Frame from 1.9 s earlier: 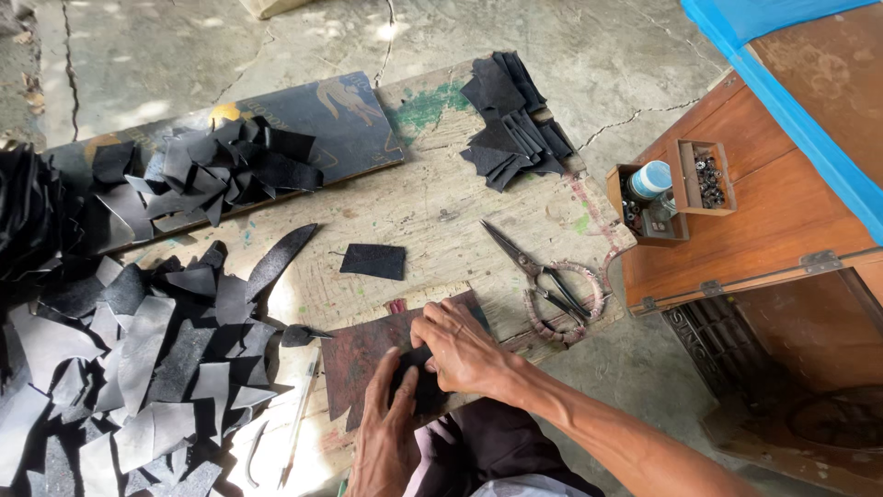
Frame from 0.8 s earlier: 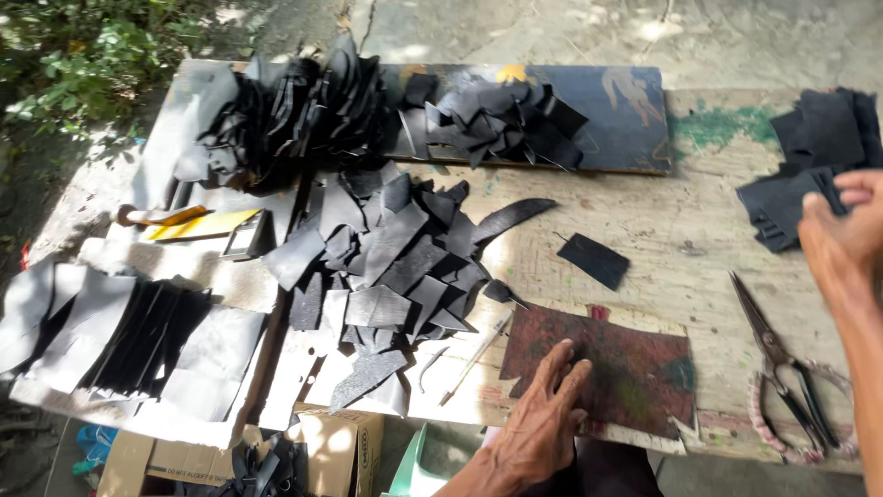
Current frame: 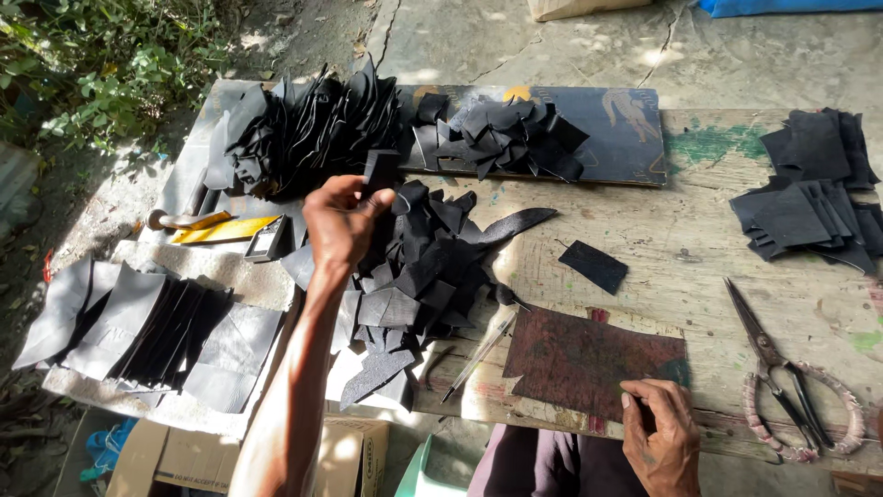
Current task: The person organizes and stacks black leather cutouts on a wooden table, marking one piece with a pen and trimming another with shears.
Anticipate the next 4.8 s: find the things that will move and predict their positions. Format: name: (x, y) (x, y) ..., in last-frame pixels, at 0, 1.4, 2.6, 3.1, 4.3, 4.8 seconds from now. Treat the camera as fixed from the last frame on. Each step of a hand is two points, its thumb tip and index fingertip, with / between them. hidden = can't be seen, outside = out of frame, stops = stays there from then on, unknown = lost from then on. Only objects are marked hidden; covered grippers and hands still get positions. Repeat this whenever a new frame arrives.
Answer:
black leather strip: (378, 173) (591, 370) (599, 372) stops
bunch of black leather scraps: (421, 255) (419, 239) (414, 236) (412, 228) (408, 256) (408, 256)
left hand: (386, 198)/(380, 188) (439, 266)/(436, 260) (376, 252)/(397, 242) (403, 195)/(375, 193) (366, 218)/(364, 207) (344, 203)/(318, 176)
right hand: (629, 398)/(629, 387) (597, 405)/(595, 400) (605, 403)/(608, 404) stops

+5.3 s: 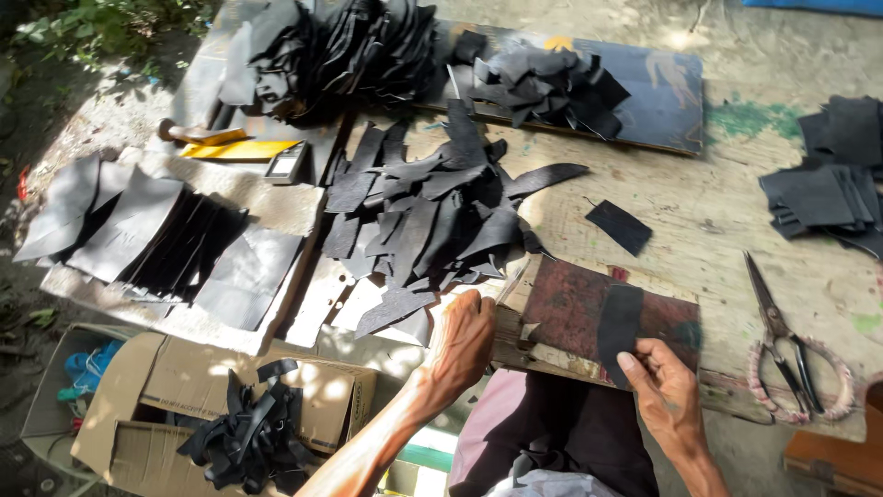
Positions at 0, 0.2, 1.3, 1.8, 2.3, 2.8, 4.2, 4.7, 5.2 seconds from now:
black leather strip: (620, 331) (578, 286) hidden hidden hidden hidden hidden hidden hidden
clear ballpoint pen: (499, 297) (427, 301) (326, 261) (340, 274) (342, 265) (351, 268) (493, 325) (513, 322) (494, 321)
rounded black leather piece: hidden hidden hidden hidden hidden hidden (572, 317) (620, 346) (638, 332)
bunch of black leather scraps: (428, 214) (428, 214) (430, 124) (469, 151) (465, 190) stops
pointed black leather scrap: hidden hidden hidden hidden (534, 210) (543, 120) (577, 227) stops
left hand: (479, 326)/(480, 314) (415, 342)/(423, 326) (350, 272)/(350, 293) (363, 275)/(361, 302) (363, 278)/(362, 303) (369, 284)/(367, 308) (541, 353)/(524, 373) (559, 350)/(552, 337) (528, 345)/(523, 332)
right hand: (622, 354)/(621, 351) (579, 322)/(598, 288) (459, 156)/(450, 127) (501, 123)/(499, 113) (518, 59)/(518, 53) (519, 171)/(536, 162) (590, 320)/(574, 303) (611, 377)/(607, 356) (677, 391)/(684, 365)

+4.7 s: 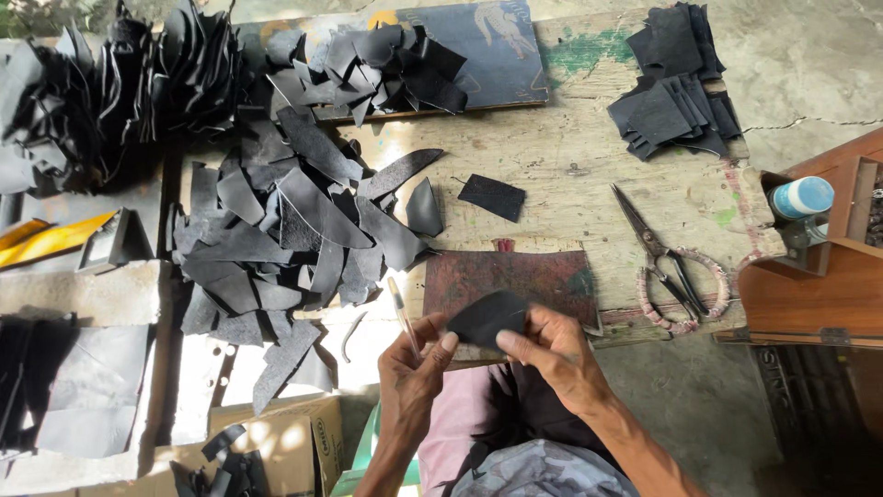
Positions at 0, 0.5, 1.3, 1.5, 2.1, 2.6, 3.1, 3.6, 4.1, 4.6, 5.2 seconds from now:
clear ballpoint pen: (404, 320) (393, 321) (388, 320) (388, 316) (389, 276) (354, 307) (337, 305) (339, 308) stops
black rectangular template: (493, 197) (493, 197) (493, 197) (493, 197) (442, 303) (410, 314) (397, 314) stops
rounded black leather piece: (488, 319) (500, 299) (500, 299) (500, 299) (500, 299) (507, 325) (522, 325) (510, 327) (497, 328) (490, 332) (497, 331)
left hand: (449, 335)/(444, 320) (426, 335)/(423, 321) (416, 333)/(410, 311) (419, 332)/(412, 310) (429, 298)/(429, 291) (391, 318)/(388, 307) (370, 311)/(373, 306) (380, 324)/(372, 309) (376, 323)/(376, 320) (383, 330)/(376, 321) (376, 330)/(371, 319)
right hand: (503, 340)/(498, 319) (567, 327)/(567, 300) (557, 297)/(559, 271) (517, 218)/(520, 191) (506, 339)/(494, 295) (524, 359)/(524, 300) (526, 358)/(529, 307) (507, 375)/(511, 308) (505, 371)/(505, 313) (502, 374)/(503, 317) (511, 370)/(510, 314)

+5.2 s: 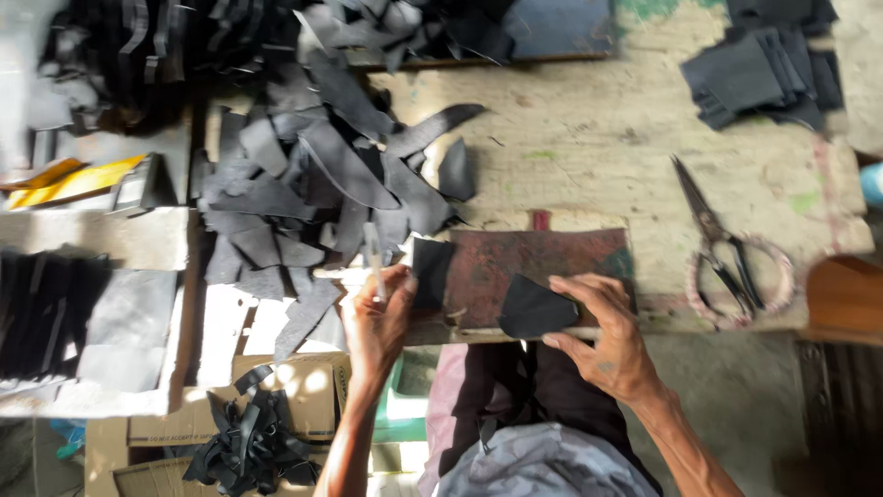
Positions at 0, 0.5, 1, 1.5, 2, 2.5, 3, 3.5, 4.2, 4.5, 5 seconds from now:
clear ballpoint pen: (377, 265) (364, 274) (525, 275) (503, 265) (505, 270) (483, 266) (505, 266) (457, 246) (536, 259) (529, 260) (498, 245)
rounded black leather piece: (535, 308) (550, 313) (548, 310) (554, 297) (552, 302) (547, 304) (548, 297) (557, 298) (554, 302) (561, 300) (553, 300)
left hand: (408, 286)/(404, 273) (410, 284)/(403, 270) (523, 312)/(509, 294) (518, 298)/(508, 289) (519, 301)/(508, 290) (496, 291)/(492, 281) (508, 300)/(498, 301) (466, 281)/(460, 283) (527, 291)/(515, 267) (526, 291)/(515, 288) (500, 274)/(487, 278)
right hand: (544, 343)/(551, 286) (549, 340)/(560, 280) (568, 314)/(581, 277) (572, 314)/(568, 295) (573, 317)/(568, 295) (576, 306)/(568, 286) (571, 319)/(568, 288) (578, 312)/(573, 288) (577, 304)/(585, 273) (578, 304)/(576, 285) (557, 322)/(558, 303)

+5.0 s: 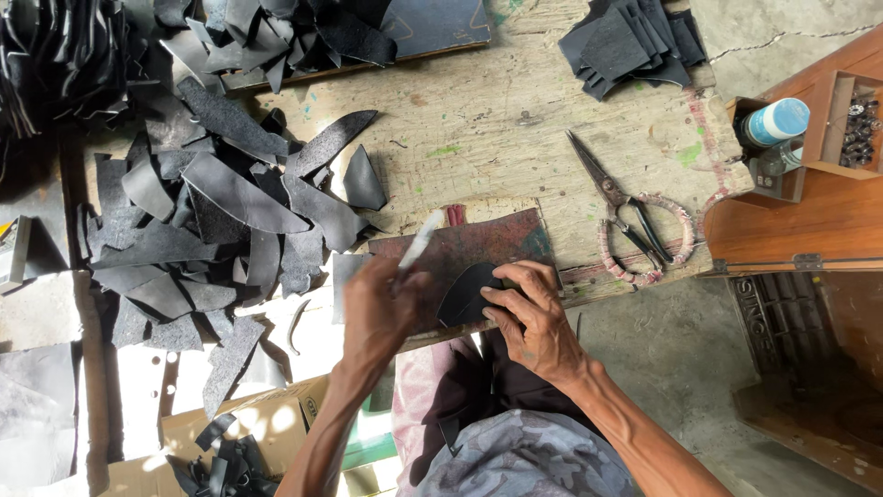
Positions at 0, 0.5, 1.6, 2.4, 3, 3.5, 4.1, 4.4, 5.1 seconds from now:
clear ballpoint pen: (417, 247) (434, 283) (426, 282) (432, 277) (329, 272) (457, 219) (457, 217) (461, 220) (418, 216)
black rectangular template: (348, 280) (348, 280) (348, 280) (348, 280) (343, 284) (465, 260) (465, 258) (466, 260) (441, 222)
rounded black leather piece: (468, 294) (469, 297) (474, 298) (474, 298) (463, 295) (464, 304) (465, 301) (465, 301) (494, 267)
left hand: (423, 276)/(413, 281) (439, 315)/(420, 317) (438, 316)/(423, 307) (435, 316)/(425, 306) (355, 307)/(324, 294) (448, 260)/(444, 252) (449, 259)/(444, 248) (446, 263)/(440, 253) (437, 258)/(430, 252)
right hand: (485, 313)/(483, 294) (486, 312)/(484, 294) (495, 312)/(492, 288) (496, 316)/(467, 299) (491, 322)/(453, 303) (492, 321)/(455, 302) (491, 322)/(454, 303) (492, 322)/(457, 302) (503, 287)/(502, 268)

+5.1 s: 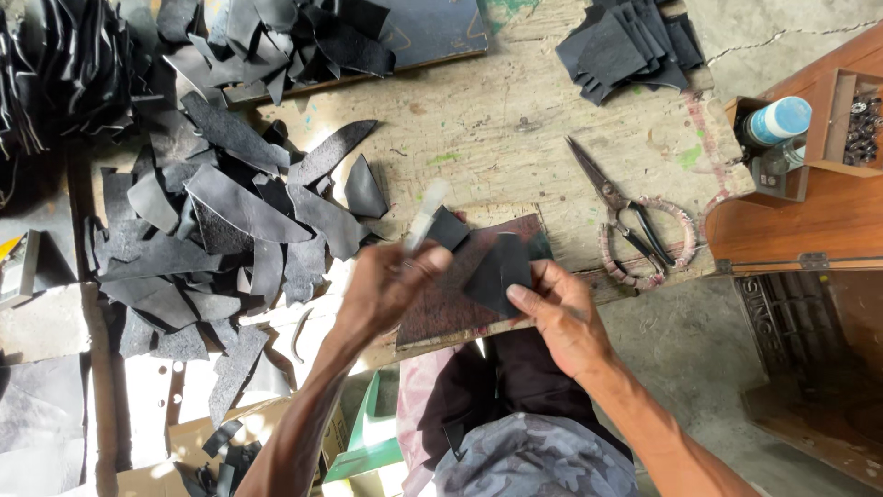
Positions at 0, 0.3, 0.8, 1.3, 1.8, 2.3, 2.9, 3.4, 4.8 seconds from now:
clear ballpoint pen: (422, 224) (462, 251) (485, 270) (469, 256) (524, 265) (475, 257) (433, 209) (449, 218) (389, 226)
black rectangular template: (446, 231) (438, 236) (438, 236) (438, 236) (438, 236) (438, 236) (442, 241) (462, 262) (454, 252)
rounded black leather piece: (498, 275) (463, 306) (469, 317) (465, 315) (470, 308) (463, 316) (454, 309) (459, 307) (447, 318)
left hand: (441, 266)/(434, 259) (455, 284)/(456, 277) (454, 294)/(460, 282) (447, 294)/(448, 283) (471, 267)/(486, 272) (443, 288)/(449, 279) (427, 246)/(415, 250) (438, 258)/(440, 250) (367, 259)/(368, 256)
right hand: (508, 295)/(506, 275) (521, 315)/(519, 303) (511, 318)/(506, 311) (504, 327)/(497, 310) (504, 327)/(498, 315) (502, 322)/(497, 312) (499, 359)/(453, 322) (488, 372)/(454, 324) (454, 327)/(437, 286)

